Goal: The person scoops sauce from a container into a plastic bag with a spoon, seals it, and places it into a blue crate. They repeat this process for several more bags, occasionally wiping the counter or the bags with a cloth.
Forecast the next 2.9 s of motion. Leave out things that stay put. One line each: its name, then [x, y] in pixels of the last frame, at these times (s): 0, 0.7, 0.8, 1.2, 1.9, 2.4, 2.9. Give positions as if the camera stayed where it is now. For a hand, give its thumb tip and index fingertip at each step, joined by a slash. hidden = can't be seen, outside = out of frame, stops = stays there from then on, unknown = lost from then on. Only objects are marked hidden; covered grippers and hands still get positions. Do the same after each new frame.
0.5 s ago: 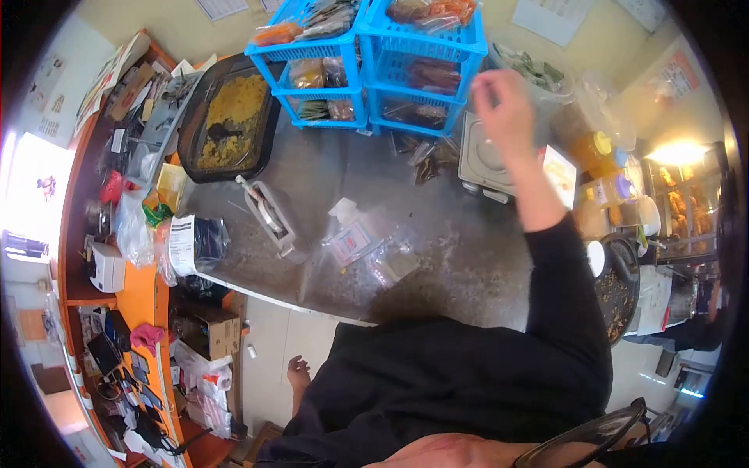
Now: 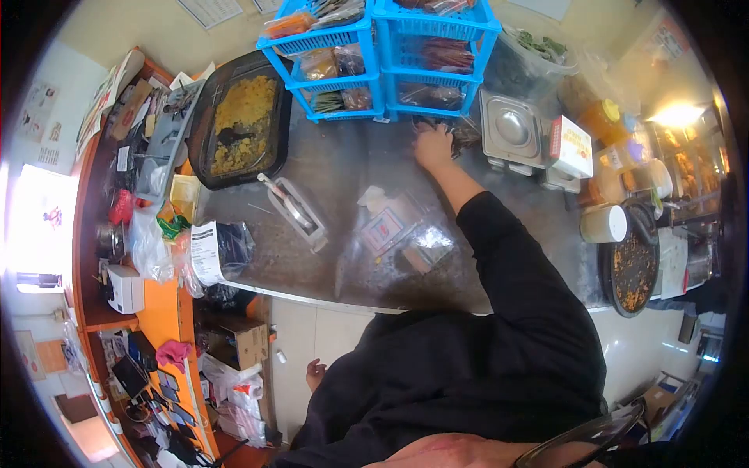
grey tape dispenser: [295, 213] [295, 213] [295, 213] [294, 209] [290, 198] stops
pack of plastic bags with printed label: [390, 226] [377, 236] [369, 217] [388, 190] [392, 196] [404, 198] [476, 160]
clear plastic bag: [427, 248] [427, 248] [427, 248] [427, 248] [425, 246] [432, 237] [488, 168]
white wiping tissue: [372, 198] [365, 204] [382, 203] [430, 199] [430, 273] [453, 269] [515, 210]
left hand: [320, 365]/[317, 359] [273, 279]/[265, 265] [309, 271]/[284, 242] [329, 244]/[290, 221] [385, 214]/[404, 173] [397, 219]/[398, 180] [490, 184]/[470, 144]
right hand: [415, 147]/[421, 132] [368, 201]/[373, 190] [375, 190]/[380, 183] [435, 173]/[436, 173] [432, 249]/[450, 240] [438, 241]/[443, 234] [495, 174]/[500, 161]

